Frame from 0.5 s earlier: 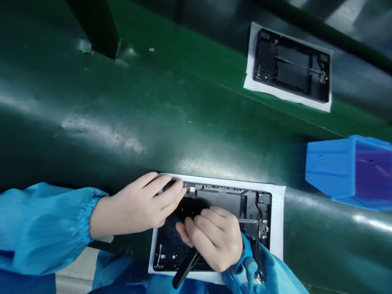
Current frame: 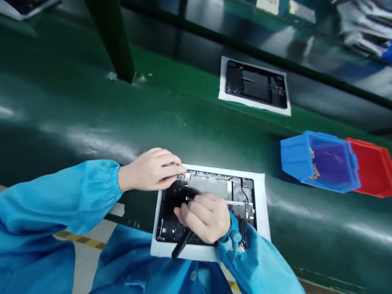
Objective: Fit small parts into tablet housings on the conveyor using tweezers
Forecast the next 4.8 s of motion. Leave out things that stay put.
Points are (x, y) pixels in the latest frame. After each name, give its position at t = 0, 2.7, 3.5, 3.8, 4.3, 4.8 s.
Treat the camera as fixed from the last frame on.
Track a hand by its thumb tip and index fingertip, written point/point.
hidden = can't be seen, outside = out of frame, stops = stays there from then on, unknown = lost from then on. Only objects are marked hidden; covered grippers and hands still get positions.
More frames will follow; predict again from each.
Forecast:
black tweezers: (183, 242) hidden outside (326, 199) (282, 195) (284, 196)
small flex cable part: hidden hidden hidden (280, 189) (258, 180) (262, 179)
left hand: (176, 175)/(185, 169) (184, 224)/(189, 214) (194, 255)/(208, 254) (257, 196)/(261, 184) (259, 179)/(258, 181) (256, 175)/(256, 177)

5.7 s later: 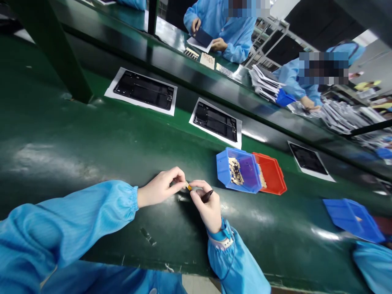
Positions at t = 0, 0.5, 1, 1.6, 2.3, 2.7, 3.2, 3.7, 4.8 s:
black tweezers: (206, 196) (204, 200) (201, 199) (199, 199) (230, 235) (230, 235) (226, 215) (205, 191) (195, 197)
small flex cable part: (189, 187) (188, 190) (186, 188) (187, 192) (238, 274) (237, 272) (219, 238) hidden (168, 200)
left hand: (185, 183)/(182, 183) (186, 187)/(187, 187) (181, 183)/(181, 187) (182, 186)/(182, 188) (234, 166)/(232, 167) (273, 167)/(275, 165) (225, 219)/(218, 225) (165, 185)/(160, 195) (165, 191)/(158, 201)
right hand: (191, 190)/(189, 187) (190, 190)/(188, 191) (190, 191)/(187, 193) (189, 193)/(187, 194) (248, 282)/(211, 248) (242, 280)/(211, 249) (218, 238)/(206, 181) (198, 182)/(192, 170) (188, 194)/(182, 192)

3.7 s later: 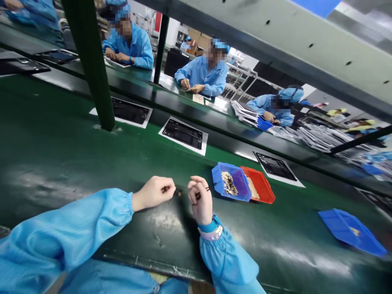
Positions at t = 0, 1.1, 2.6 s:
black tweezers: (202, 193) (194, 198) (201, 191)
small flex cable part: hidden (174, 202) (182, 187)
left hand: (172, 188)/(168, 197) (171, 194)/(166, 203) (165, 176)/(163, 175)
right hand: (196, 185)/(190, 178) (189, 196)/(184, 195) (192, 185)/(189, 185)

